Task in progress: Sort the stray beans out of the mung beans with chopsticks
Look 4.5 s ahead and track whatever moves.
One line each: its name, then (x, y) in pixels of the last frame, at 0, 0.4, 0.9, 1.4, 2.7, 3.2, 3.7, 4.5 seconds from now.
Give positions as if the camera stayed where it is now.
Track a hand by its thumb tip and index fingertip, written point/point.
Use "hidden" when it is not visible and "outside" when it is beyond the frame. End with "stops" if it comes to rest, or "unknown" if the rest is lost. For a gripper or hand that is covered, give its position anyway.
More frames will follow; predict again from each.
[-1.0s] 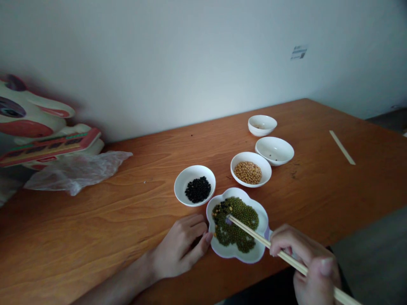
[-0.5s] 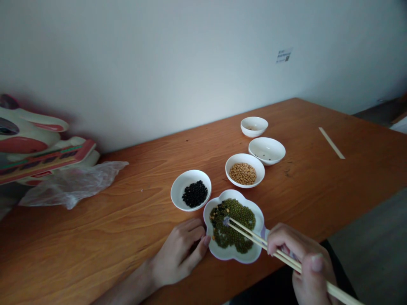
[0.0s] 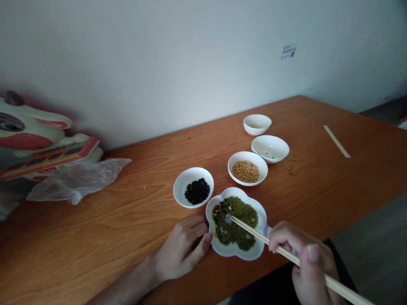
pair of wooden chopsticks: (299, 263) (299, 263) (295, 262) (296, 261) (293, 260) (296, 260) (298, 259) (308, 222)
right hand: (317, 255)/(277, 259) (326, 265)/(279, 262) (316, 256)/(273, 258) (317, 255)/(274, 260) (309, 251)/(268, 255) (311, 248)/(270, 255) (339, 259)/(277, 258) (352, 208)/(301, 216)

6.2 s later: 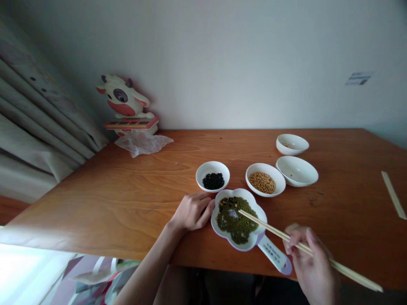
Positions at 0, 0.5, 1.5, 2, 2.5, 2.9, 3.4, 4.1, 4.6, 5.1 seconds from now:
pair of wooden chopsticks: (304, 247) (300, 194) (256, 225) (259, 222) (259, 223) (267, 219) (265, 218) (266, 217) (271, 225) (267, 222)
right hand: (311, 233)/(296, 251) (285, 185)/(281, 194) (252, 214)/(249, 236) (253, 211)/(246, 226) (255, 212)/(246, 228) (271, 207)/(256, 227) (263, 207)/(253, 225) (260, 206)/(252, 224) (260, 214)/(254, 220) (264, 209)/(253, 225)

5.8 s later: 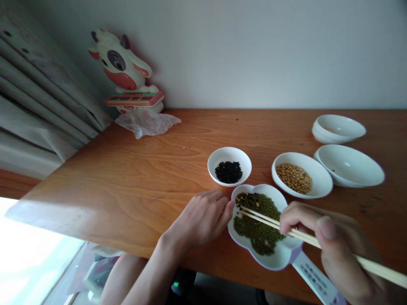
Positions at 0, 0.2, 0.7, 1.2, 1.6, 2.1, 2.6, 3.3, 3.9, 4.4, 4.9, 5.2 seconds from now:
pair of wooden chopsticks: (319, 243) (318, 242) (324, 246) (325, 247) (323, 246) (331, 228) (336, 225) (324, 230) (323, 230) (323, 229) (329, 212) (334, 237)
right hand: (315, 224)/(290, 245) (314, 219)/(288, 242) (330, 225)/(292, 247) (328, 227)/(293, 249) (327, 224)/(294, 250) outside/(311, 232) (406, 213)/(303, 225) (312, 203)/(284, 232) (317, 205)/(284, 232) (319, 203)/(284, 232) (388, 197)/(289, 206) outside/(319, 245)

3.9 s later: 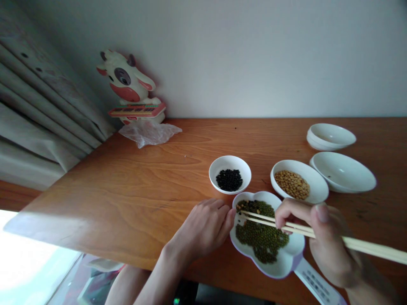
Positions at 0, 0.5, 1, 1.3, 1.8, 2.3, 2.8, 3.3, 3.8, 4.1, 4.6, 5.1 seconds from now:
pair of wooden chopsticks: (321, 236) (320, 235) (324, 218) (331, 242) (324, 249) (322, 244) (322, 242) (326, 243) stops
right hand: (313, 211)/(285, 239) (315, 210)/(285, 239) (371, 203)/(288, 212) (405, 236)/(319, 251) (309, 223)/(290, 253) (327, 223)/(297, 248) (327, 221)/(296, 247) (361, 228)/(303, 250) (338, 225)/(299, 250) (332, 221)/(297, 246) unknown

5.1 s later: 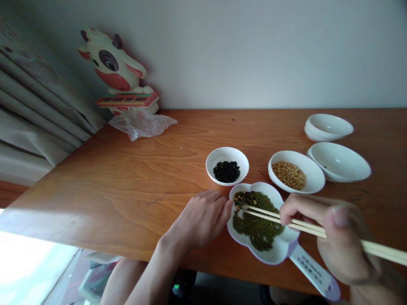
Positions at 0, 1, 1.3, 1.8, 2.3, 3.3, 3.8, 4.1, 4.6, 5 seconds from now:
pair of wooden chopsticks: (323, 232) (328, 226) (336, 196) (402, 184) (375, 209) (343, 224) (342, 227) (341, 229) (338, 227) (338, 225)
left hand: (232, 204)/(223, 217) (232, 204)/(224, 215) (232, 203)/(224, 216) (225, 208)/(223, 220) (235, 202)/(232, 214) (231, 194)/(228, 205) (234, 194)/(229, 205) stops
right hand: (336, 211)/(292, 235) (381, 206)/(297, 229) (394, 162)/(286, 193) unknown

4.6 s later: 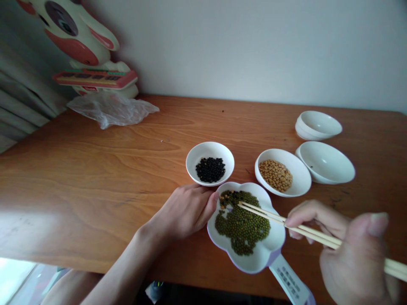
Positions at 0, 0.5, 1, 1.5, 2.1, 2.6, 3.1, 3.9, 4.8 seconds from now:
right hand: (379, 224)/(289, 232) (376, 220)/(293, 234) (351, 213)/(284, 230) unknown

